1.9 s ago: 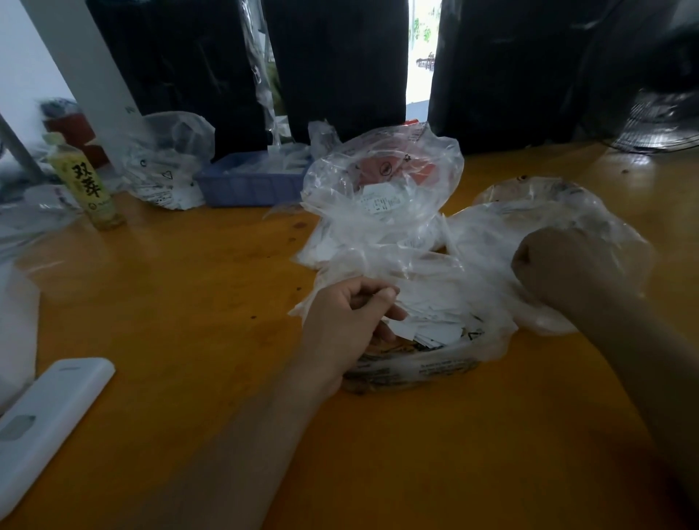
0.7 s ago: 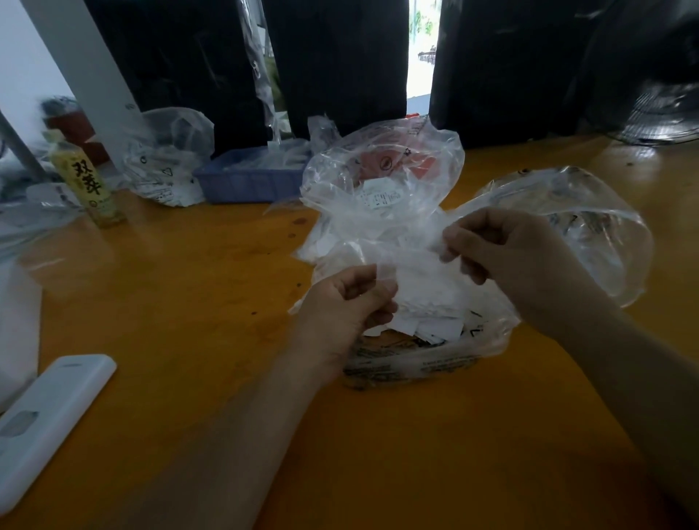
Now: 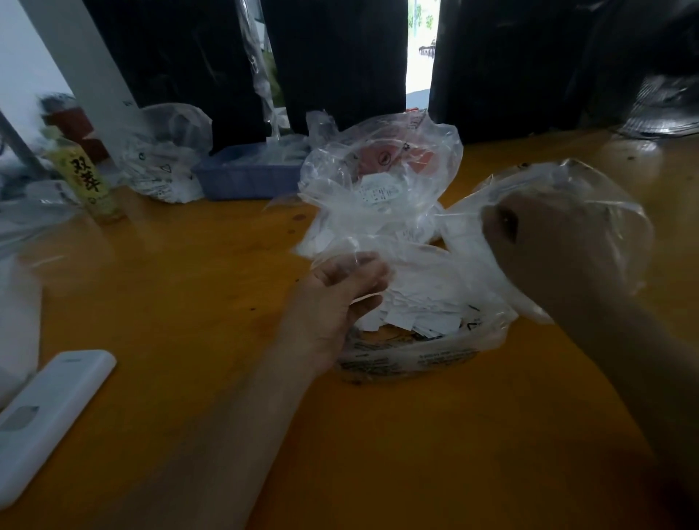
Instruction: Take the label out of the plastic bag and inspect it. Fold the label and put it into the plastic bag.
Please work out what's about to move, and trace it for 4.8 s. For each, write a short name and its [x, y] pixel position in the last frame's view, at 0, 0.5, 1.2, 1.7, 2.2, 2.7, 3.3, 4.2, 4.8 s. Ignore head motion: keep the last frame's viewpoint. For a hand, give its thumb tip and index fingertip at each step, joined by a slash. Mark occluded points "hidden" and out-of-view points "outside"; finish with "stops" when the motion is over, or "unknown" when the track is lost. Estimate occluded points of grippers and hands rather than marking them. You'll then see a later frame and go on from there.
white printed label: hidden hidden [451, 248] [429, 256] [436, 266] [425, 277] [398, 283] [379, 269] hidden
small clear plastic pouch: [366, 263] [369, 267] [372, 264] [382, 267] [391, 270] [391, 279] [392, 283] [379, 269] hidden
left hand: [384, 267]/[380, 254] [376, 275]/[366, 269] [372, 263]/[372, 256] [383, 268]/[392, 262] [393, 279]/[394, 270] [402, 287]/[393, 271] [402, 280]/[393, 263] [390, 266]/[377, 254] [364, 259]/[379, 264]
right hand: [494, 203]/[512, 243] [391, 324]/[396, 308] [464, 232]/[473, 243] [432, 243]/[414, 223] [422, 260]/[407, 237] [409, 283]/[402, 230] [420, 259]/[427, 206] [396, 271]/[405, 251] [408, 164]/[408, 167]

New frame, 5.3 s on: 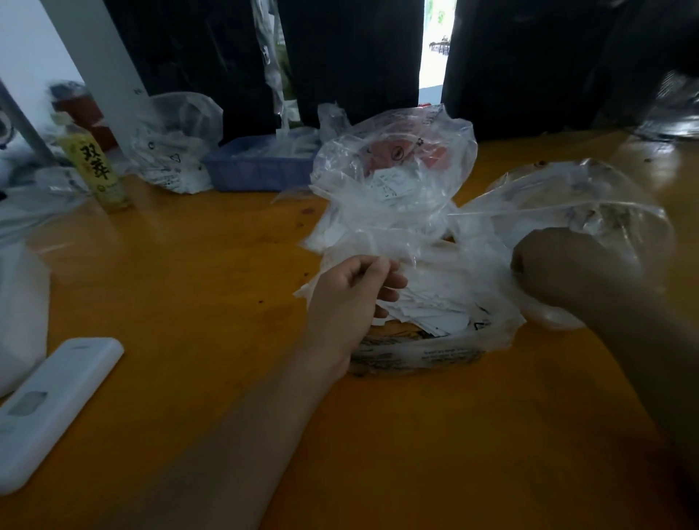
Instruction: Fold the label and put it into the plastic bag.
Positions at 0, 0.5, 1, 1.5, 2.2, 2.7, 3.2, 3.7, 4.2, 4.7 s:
small clear plastic pouch: hidden hidden [421, 260] [419, 264] [389, 270] [389, 269] [396, 264] [392, 268] [394, 257] [393, 260]
left hand: [376, 260]/[395, 268] [400, 272]/[415, 273] [409, 256]/[412, 265] [423, 267]/[431, 266] [385, 275]/[386, 285] [396, 267]/[398, 264] [401, 257]/[405, 260] [393, 269]/[406, 264] [389, 253]/[405, 257] [395, 258]/[410, 261]
right hand: [525, 267]/[527, 274] [462, 221]/[464, 222] [433, 249]/[432, 245] [424, 258]/[418, 257] [418, 282]/[412, 291] [410, 305]/[413, 292] [416, 294]/[422, 297] [422, 290]/[429, 295] [427, 281]/[428, 286] [482, 242]/[473, 258]

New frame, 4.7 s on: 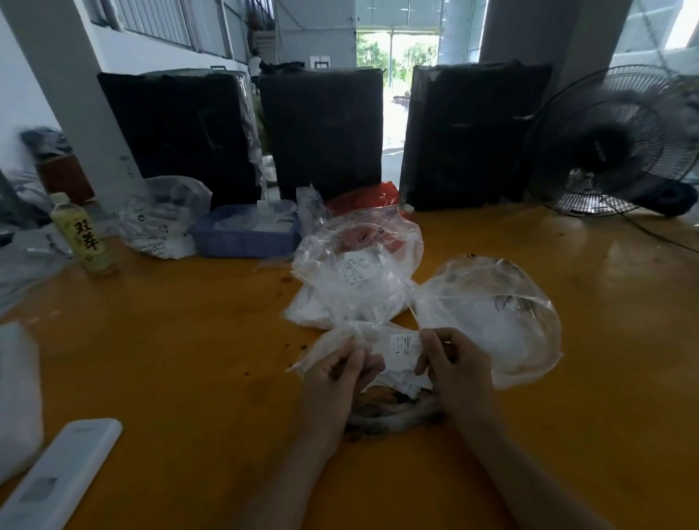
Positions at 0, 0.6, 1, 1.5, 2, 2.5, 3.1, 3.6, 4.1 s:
white printed label: [405, 346] [403, 348] [400, 348] [397, 353] [399, 352] [396, 358] [393, 362] [403, 345] [398, 348]
small clear plastic pouch: [359, 344] [374, 350] [380, 353] [378, 353] [380, 354] [377, 356] stops
left hand: [361, 344]/[373, 344] [374, 353]/[380, 347] [383, 359]/[384, 350] [380, 359]/[380, 347] [380, 359]/[383, 350] [377, 354]/[380, 356] [375, 355]/[378, 352] [370, 353]/[372, 351] [382, 360]/[378, 352]
right hand: [426, 331]/[420, 343] [420, 339]/[421, 337] [412, 348]/[416, 341] [407, 352]/[411, 345] [411, 349]/[412, 341] [407, 354]/[408, 349] [406, 357]/[403, 353] [413, 348]/[418, 344] [409, 351]/[414, 346]

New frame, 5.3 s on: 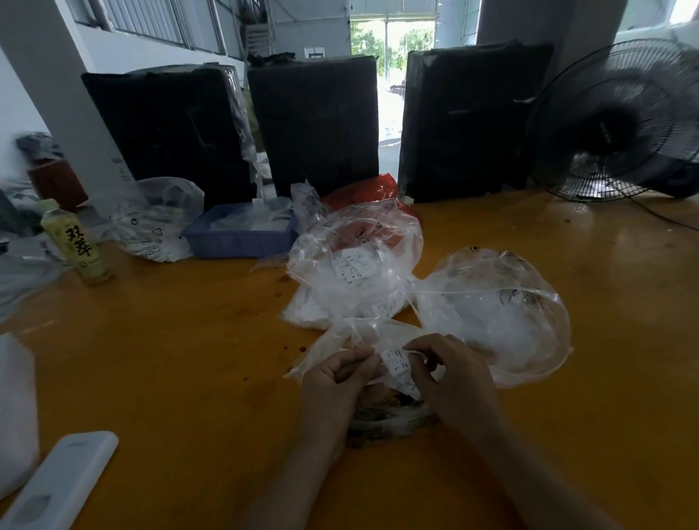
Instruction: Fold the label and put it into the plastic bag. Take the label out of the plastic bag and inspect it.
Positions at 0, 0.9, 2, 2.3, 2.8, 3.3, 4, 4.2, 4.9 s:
white printed label: [395, 362] [377, 372] hidden hidden hidden hidden hidden hidden hidden
small clear plastic pouch: hidden hidden hidden hidden hidden [381, 339] [361, 348] stops
left hand: [376, 358]/[374, 350] [380, 357]/[374, 347] [349, 337]/[373, 347] [351, 337]/[375, 353] [350, 339]/[373, 353] [384, 343]/[381, 335] [358, 353]/[357, 347] [365, 355]/[364, 346] [365, 355]/[367, 344]
right hand: [412, 357]/[407, 348] [386, 371]/[384, 366] [448, 308]/[459, 328] [486, 329]/[484, 337] [460, 315]/[477, 331] [383, 333]/[389, 346] [398, 359]/[392, 346] [391, 365]/[391, 343] [420, 334]/[432, 347]

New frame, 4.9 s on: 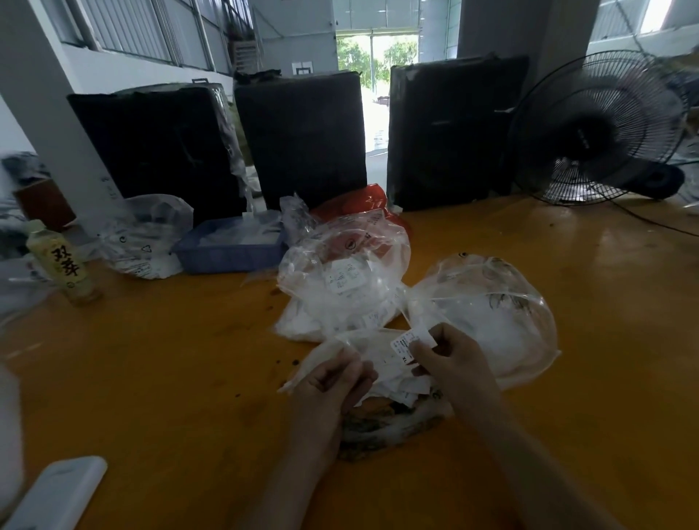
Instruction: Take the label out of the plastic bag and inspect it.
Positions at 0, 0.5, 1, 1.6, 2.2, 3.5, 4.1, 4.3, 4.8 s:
white printed label: [412, 344] [391, 352] [382, 365] [366, 376] hidden hidden hidden hidden hidden
small clear plastic pouch: [356, 357] [361, 359] [363, 362] [365, 370] hidden hidden hidden hidden hidden
small clear plastic pouch: hidden hidden hidden hidden hidden [371, 365] [359, 363] [360, 362] [357, 358]
left hand: [357, 366]/[359, 355] [359, 368]/[362, 356] [363, 368]/[364, 355] [365, 363]/[357, 350] [352, 352]/[360, 348] [373, 360]/[364, 342] [359, 373]/[361, 364] [360, 368]/[358, 355] [355, 361]/[361, 358]
right hand: [411, 343]/[424, 356] [396, 353]/[402, 347] [390, 358]/[388, 367] [373, 364]/[373, 363] [362, 280]/[360, 275] [374, 367]/[380, 376] [379, 376]/[376, 343] [381, 376]/[383, 364] [384, 372]/[392, 372]

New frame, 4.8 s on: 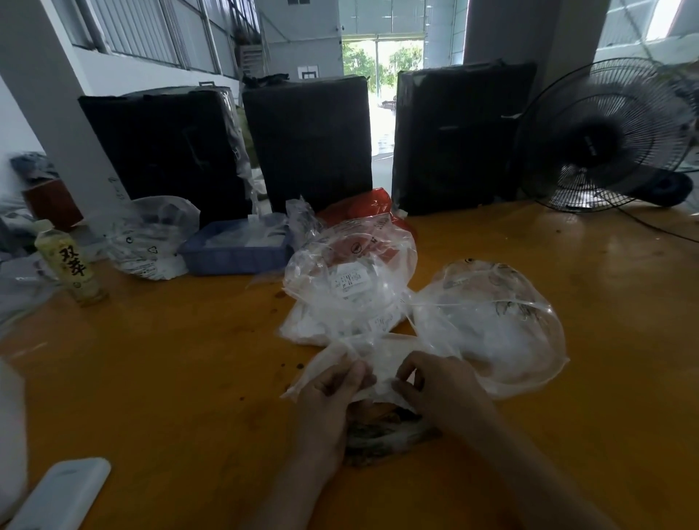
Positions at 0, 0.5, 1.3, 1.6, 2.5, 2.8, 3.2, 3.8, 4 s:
white printed label: hidden hidden [386, 369] [379, 367] [405, 348] [399, 351] [387, 364] [385, 374] [373, 382]
small clear plastic pouch: [363, 363] [363, 368] hidden hidden [368, 367] [371, 368] [369, 369] [373, 372] [371, 378]
left hand: [361, 366]/[367, 363] [364, 377]/[361, 368] [382, 374]/[387, 384] [380, 379]/[384, 388] [366, 370]/[368, 362] stops
right hand: [389, 378]/[397, 377] [392, 370]/[401, 374] [386, 363]/[385, 375] [385, 368]/[389, 371] [414, 343]/[410, 341] [411, 347]/[405, 339] [400, 358]/[392, 357] [393, 362]/[396, 347] [384, 367]/[379, 363]

